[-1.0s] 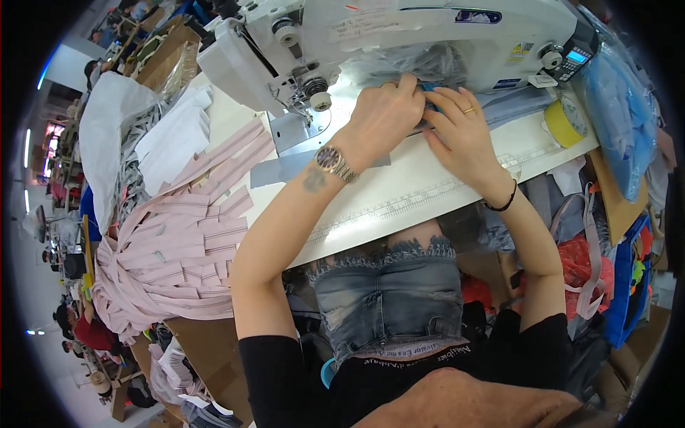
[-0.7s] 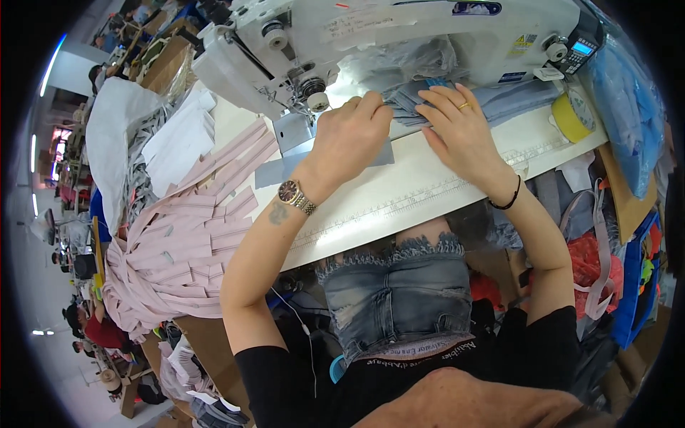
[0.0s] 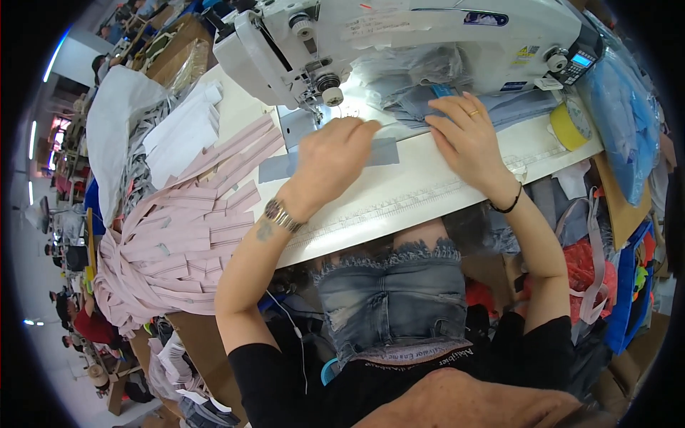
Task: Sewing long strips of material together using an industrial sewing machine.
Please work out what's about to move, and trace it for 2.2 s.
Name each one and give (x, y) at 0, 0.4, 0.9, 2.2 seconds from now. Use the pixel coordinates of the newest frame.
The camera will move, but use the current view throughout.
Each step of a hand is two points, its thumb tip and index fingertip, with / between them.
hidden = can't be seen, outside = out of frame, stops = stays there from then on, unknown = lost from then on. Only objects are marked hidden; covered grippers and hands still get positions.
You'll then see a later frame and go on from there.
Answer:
small gray-blue fabric piece: (383, 126) (325, 124) (334, 138) (333, 136)
left hand: (362, 136)/(374, 127) (309, 137)/(311, 132) (318, 153)/(321, 137) (302, 138)/(299, 132)
right hand: (434, 136)/(433, 119) (351, 187)/(332, 158) (356, 162)/(344, 152) (362, 142)/(348, 135)

